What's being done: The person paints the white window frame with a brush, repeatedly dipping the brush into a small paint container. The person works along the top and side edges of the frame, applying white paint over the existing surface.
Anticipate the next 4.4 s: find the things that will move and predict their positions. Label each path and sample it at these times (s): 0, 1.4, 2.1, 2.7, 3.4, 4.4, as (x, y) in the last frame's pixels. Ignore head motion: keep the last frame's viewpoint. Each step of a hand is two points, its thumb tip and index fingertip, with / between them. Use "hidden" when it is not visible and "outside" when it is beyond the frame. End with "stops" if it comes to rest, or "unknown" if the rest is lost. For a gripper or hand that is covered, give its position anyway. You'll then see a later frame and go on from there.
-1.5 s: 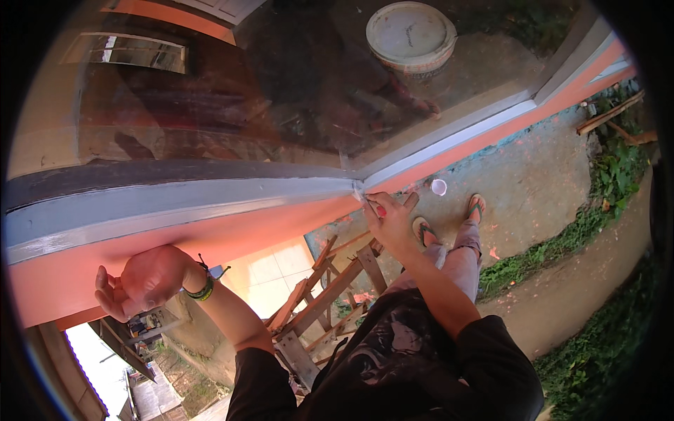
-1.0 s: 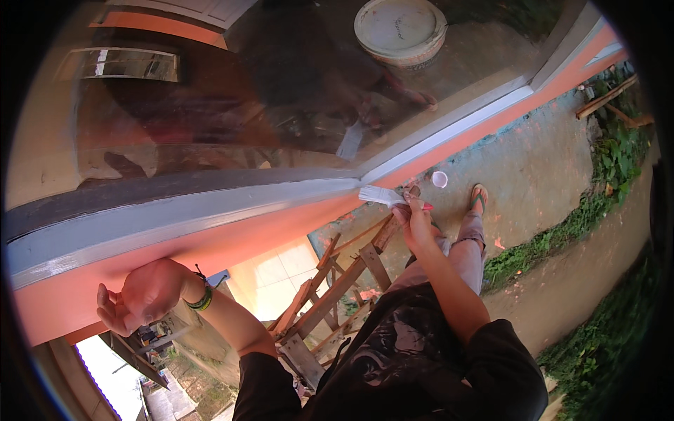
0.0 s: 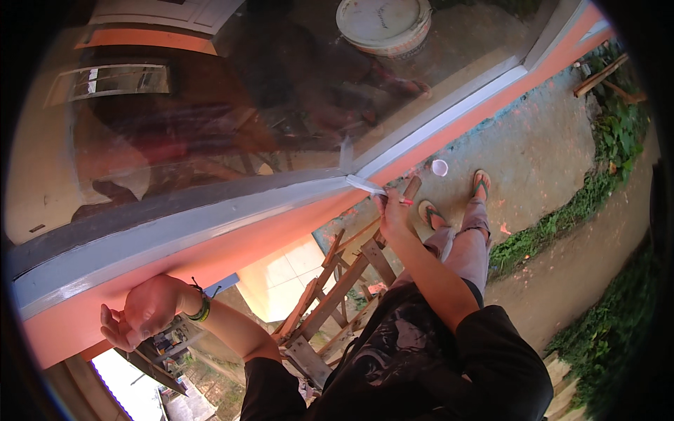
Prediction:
paintbrush with red-tipped wooden handle: (379, 192) (370, 205) (378, 195) (383, 188) (386, 192) (362, 199)
right hand: (388, 186)/(383, 188) (368, 210)/(369, 203) (380, 192)/(380, 188) (388, 186)/(386, 182) (387, 190)/(387, 186) (364, 199)/(363, 188)

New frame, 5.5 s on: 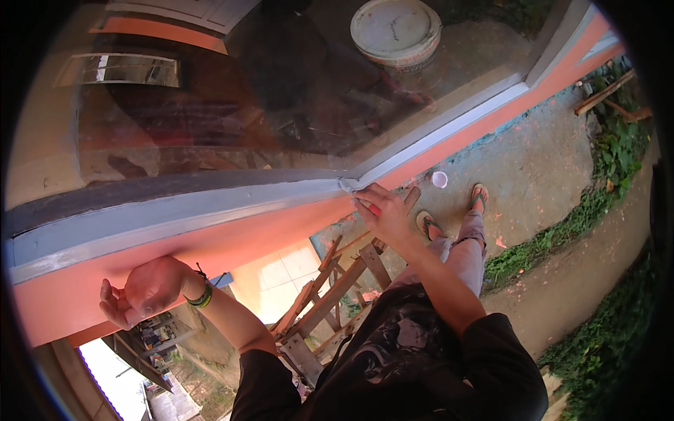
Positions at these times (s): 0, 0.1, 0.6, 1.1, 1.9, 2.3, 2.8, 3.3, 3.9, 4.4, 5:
paintbrush with red-tipped wooden handle: (359, 198) (351, 202) (347, 210) (348, 215) (383, 197) (345, 201) (334, 206) (372, 191) (382, 194) (333, 198) (305, 212)
left hand: (136, 315)/(101, 299) (138, 313)/(104, 297) (138, 313)/(105, 298) (139, 313)/(104, 298) (137, 309)/(104, 300) (135, 307)/(104, 297) (139, 308)/(105, 298) (142, 304)/(104, 297) (143, 304)/(110, 294) (145, 299)/(111, 289) (147, 294)/(112, 290)
right hand: (356, 203)/(355, 194) (352, 210)/(351, 201) (352, 215)/(350, 206) (355, 220)/(352, 210) (384, 197)/(384, 192) (351, 201)/(349, 195) (339, 205)/(334, 198) (374, 192)/(375, 188) (383, 192)/(383, 188) (347, 198)/(344, 191) (305, 213)/(306, 201)

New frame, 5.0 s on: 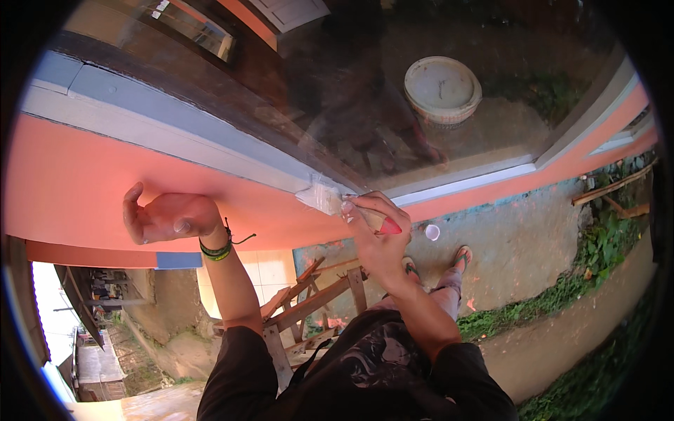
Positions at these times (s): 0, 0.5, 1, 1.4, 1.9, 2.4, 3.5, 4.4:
paintbrush with red-tipped wooden handle: (345, 206) (382, 216) (134, 129) (322, 169) (446, 222) (526, 251) (487, 283) (481, 270)
left hand: (173, 219)/(128, 201) (180, 219)/(131, 201) (202, 202)/(149, 178) (221, 196)/(170, 175) (236, 258)/(178, 229) (412, 268)/(364, 240) (428, 283)/(409, 267) (440, 239)/(417, 231)
right hand: (345, 206)/(349, 198) (385, 215)/(384, 212) (123, 117)/(137, 94) (366, 173)/(361, 140) (459, 226)/(450, 211) (530, 253)/(531, 238) (488, 282)/(488, 278) (483, 270)/(483, 268)

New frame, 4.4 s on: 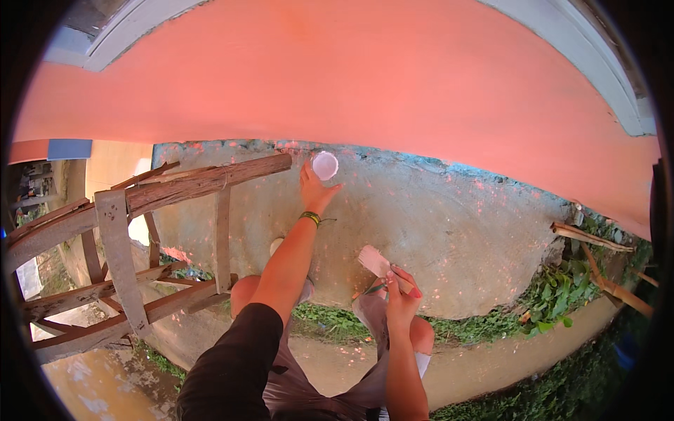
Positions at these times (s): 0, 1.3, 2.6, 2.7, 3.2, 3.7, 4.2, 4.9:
paintbrush with red-tipped wooden handle: (388, 272) (510, 364) hidden hidden hidden hidden hidden hidden
small plastic cup of white paint: (324, 165) (208, 405) hidden hidden hidden hidden hidden hidden
left hand: (340, 184)/(305, 157) outside/(84, 398) unknown
right hand: (390, 274)/(392, 268) (526, 364)/(522, 354) unknown

